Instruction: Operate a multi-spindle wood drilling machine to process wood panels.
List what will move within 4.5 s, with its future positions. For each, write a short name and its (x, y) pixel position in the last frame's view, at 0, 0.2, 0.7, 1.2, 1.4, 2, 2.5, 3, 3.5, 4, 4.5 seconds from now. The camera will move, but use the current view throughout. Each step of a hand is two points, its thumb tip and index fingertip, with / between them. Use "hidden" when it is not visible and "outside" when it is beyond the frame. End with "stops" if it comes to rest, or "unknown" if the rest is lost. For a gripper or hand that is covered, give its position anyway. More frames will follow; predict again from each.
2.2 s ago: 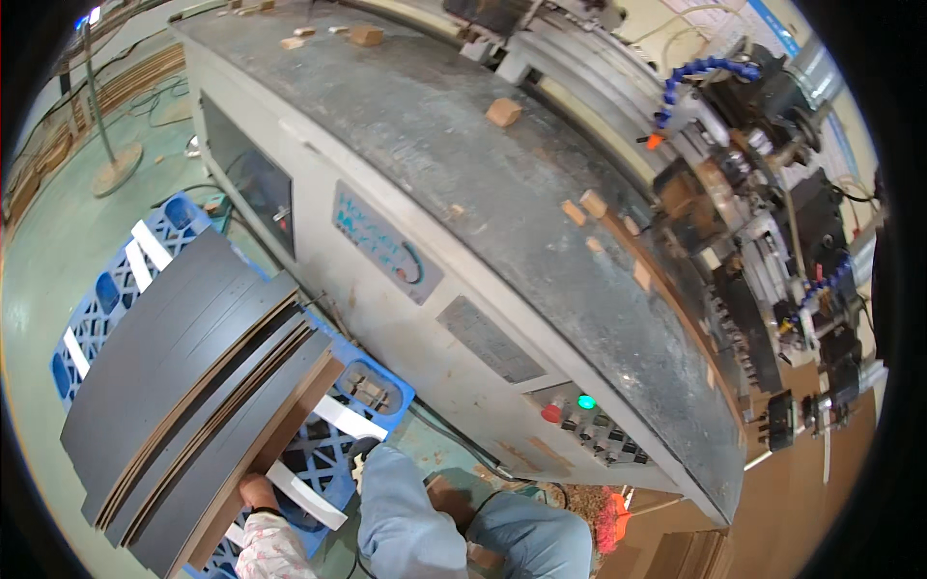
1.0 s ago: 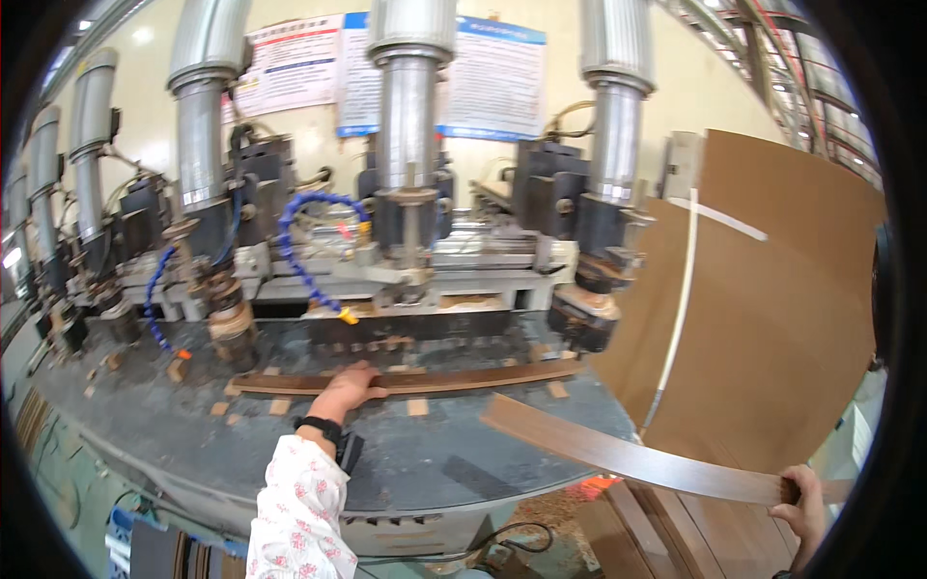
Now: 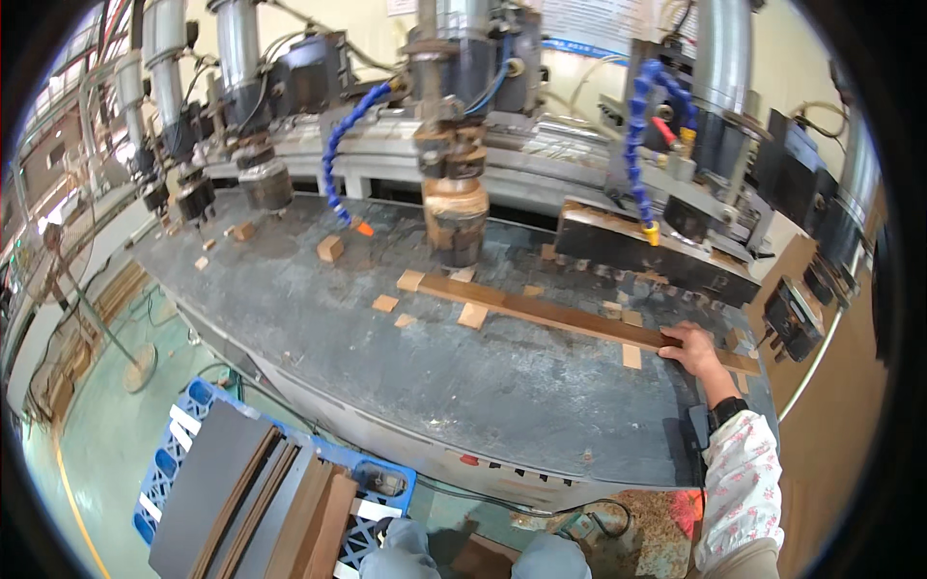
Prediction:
long brown wood strip: (329, 533) (344, 550) (328, 560) (329, 513) hidden hidden hidden hidden hidden hidden hidden
long brown wood strip: (594, 324) (592, 314) (600, 316) (600, 316) (600, 316) (607, 328) (516, 494) (320, 510) (347, 542) (321, 564) (308, 557)
long brown wood strip: hidden hidden hidden hidden hidden (794, 542) (642, 380) (605, 338) (594, 322) (601, 302) (601, 302)
left hand: outside outside/(322, 578) (318, 564)/(312, 564) (331, 525)/(321, 529) (375, 453)/(363, 463) (592, 334)/(587, 312) (448, 563)/(429, 523) outside outside outside outside
right hand: (665, 356)/(668, 333) (682, 361)/(684, 332) (780, 543)/(787, 540) unknown

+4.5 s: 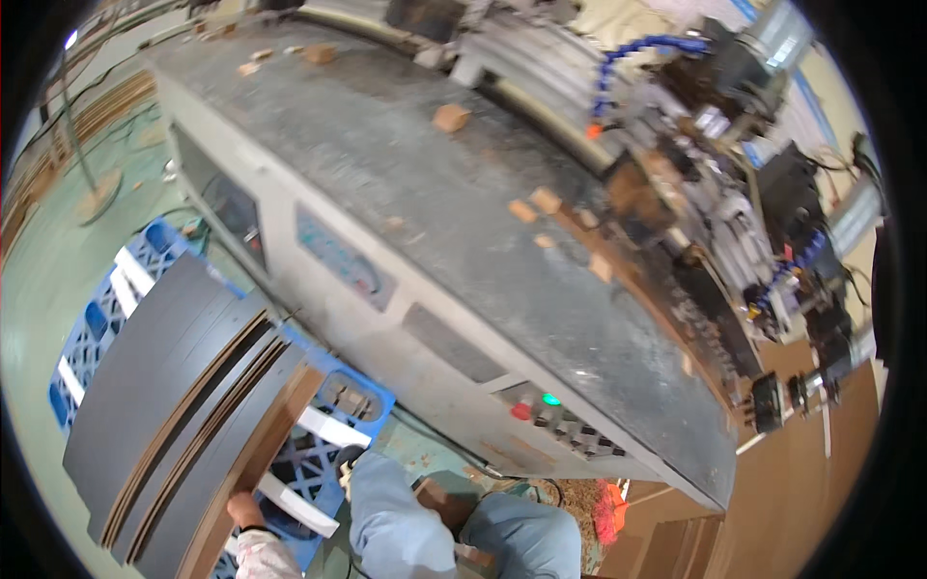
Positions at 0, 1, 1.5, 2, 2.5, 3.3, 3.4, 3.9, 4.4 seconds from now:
long brown wood strip: (663, 308) (655, 328) (594, 467) (346, 466) (274, 487) (317, 420) hidden hidden hidden
long brown wood strip: hidden outside (710, 407) (661, 325) (664, 318) (664, 318) (664, 318) (662, 332) (602, 443)
long brown wood strip: hidden hidden hidden hidden hidden hidden outside outside (721, 426)
left hand: (245, 498)/(247, 502) (661, 329)/(660, 305) (543, 545)/(551, 486) (289, 550)/(273, 531) (263, 515)/(254, 509) (346, 421)/(334, 423) (457, 388)/(443, 391) (662, 331)/(659, 305) (575, 500)/(569, 445)

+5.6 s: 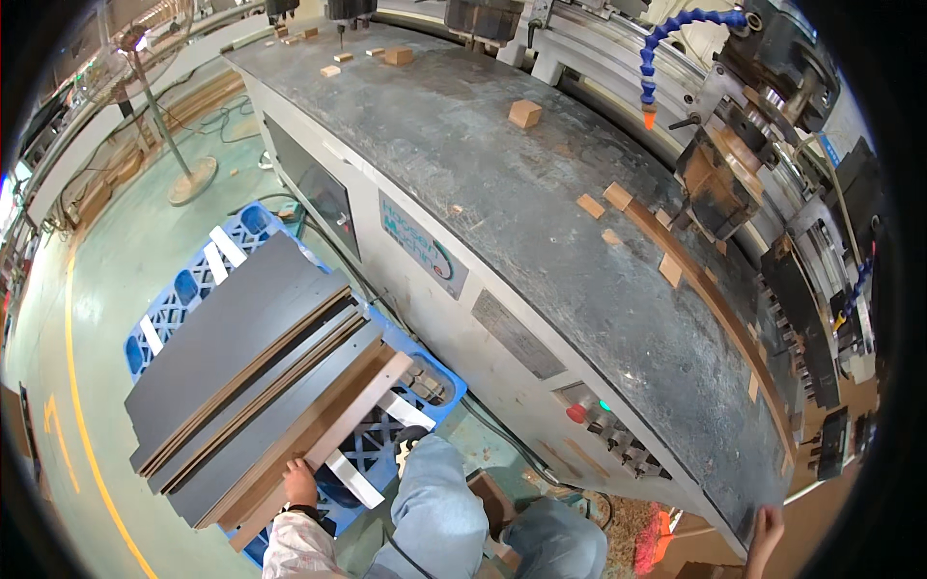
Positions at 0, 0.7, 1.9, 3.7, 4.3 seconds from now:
long brown wood strip: (322, 449) (368, 387) hidden hidden hidden
long brown wood strip: (724, 311) (724, 311) (636, 422) hidden hidden
long brown wood strip: hidden hidden (769, 436) (740, 347) (736, 350)
left hand: (305, 471)/(300, 466) (369, 407)/(358, 399) (590, 454)/(592, 402) (440, 376)/(426, 379) (714, 331)/(717, 307)

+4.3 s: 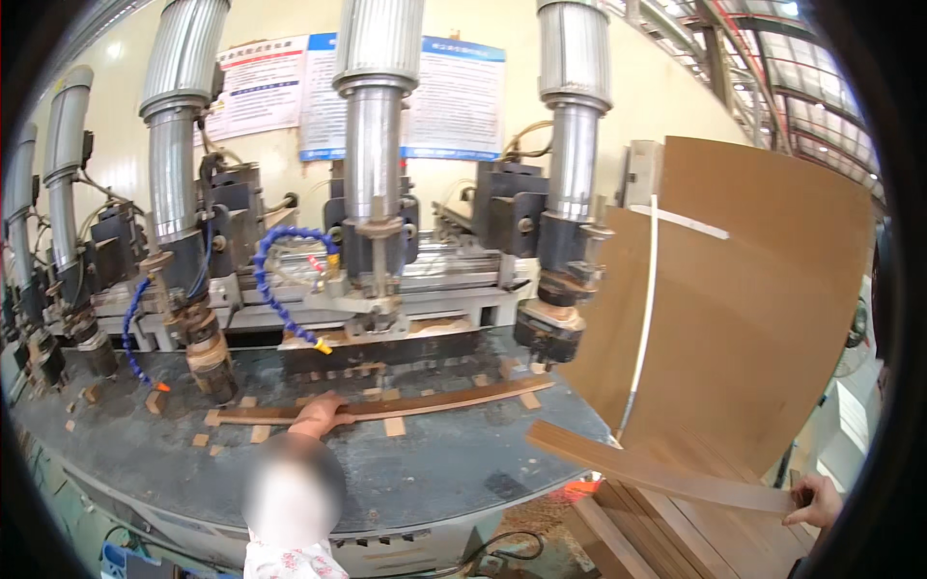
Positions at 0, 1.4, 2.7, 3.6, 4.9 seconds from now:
long brown wood strip: (385, 408) outside hidden hidden hidden
long brown wood strip: (688, 483) (352, 407) (383, 407) outside outside
long brown wood strip: hidden hidden (735, 531) (408, 427) (384, 399)
right hand: (782, 527)/(797, 503) (455, 415)/(449, 392) (782, 551)/(796, 526) (453, 436)/(446, 415) (517, 440)/(513, 428)

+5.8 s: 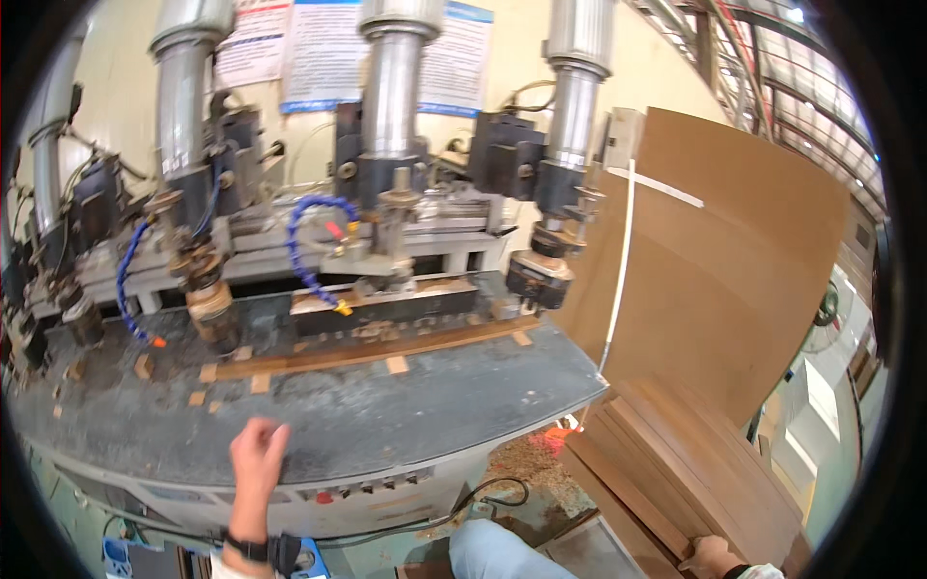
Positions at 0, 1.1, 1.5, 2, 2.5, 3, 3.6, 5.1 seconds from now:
long brown wood strip: (377, 350) (341, 536) outside outside outside outside hidden hidden
long brown wood strip: (659, 521) (402, 376) (377, 351) (369, 346) (370, 343) (370, 343) (375, 355) outside
long brown wood strip: hidden hidden hidden hidden hidden hidden (693, 469) (365, 341)
left hand: (280, 430)/(273, 438) outside outside outside outside outside (357, 368)/(341, 346) outside
right hand: (688, 561)/(695, 556) (454, 377)/(446, 359) (432, 354)/(426, 335) (435, 349)/(426, 328) (619, 393)/(618, 386) (687, 505)/(693, 494) (766, 500)/(779, 469) (442, 353)/(432, 336)

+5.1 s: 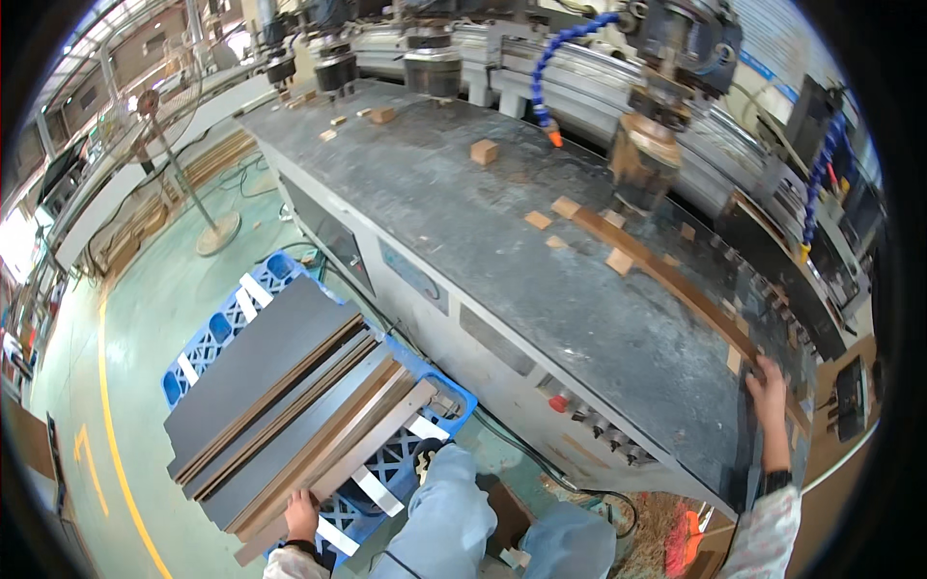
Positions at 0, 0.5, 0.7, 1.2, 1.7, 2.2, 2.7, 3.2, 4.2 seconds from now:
long brown wood strip: (342, 470) (328, 457) (347, 438) hidden hidden hidden hidden hidden hidden
long brown wood strip: (702, 305) (702, 310) (702, 310) (702, 310) (701, 323) (552, 458) (365, 458) (318, 466) hidden
long brown wood strip: hidden hidden hidden hidden (773, 567) (709, 358) (688, 312) (703, 312) (703, 312)
left hand: (316, 507)/(307, 497) (298, 488)/(288, 484) (314, 461)/(303, 466) (685, 320)/(681, 296) (691, 322)/(683, 297) (390, 541)/(385, 503) (314, 519)/(300, 501) (299, 495)/(294, 486) (683, 327)/(686, 294)

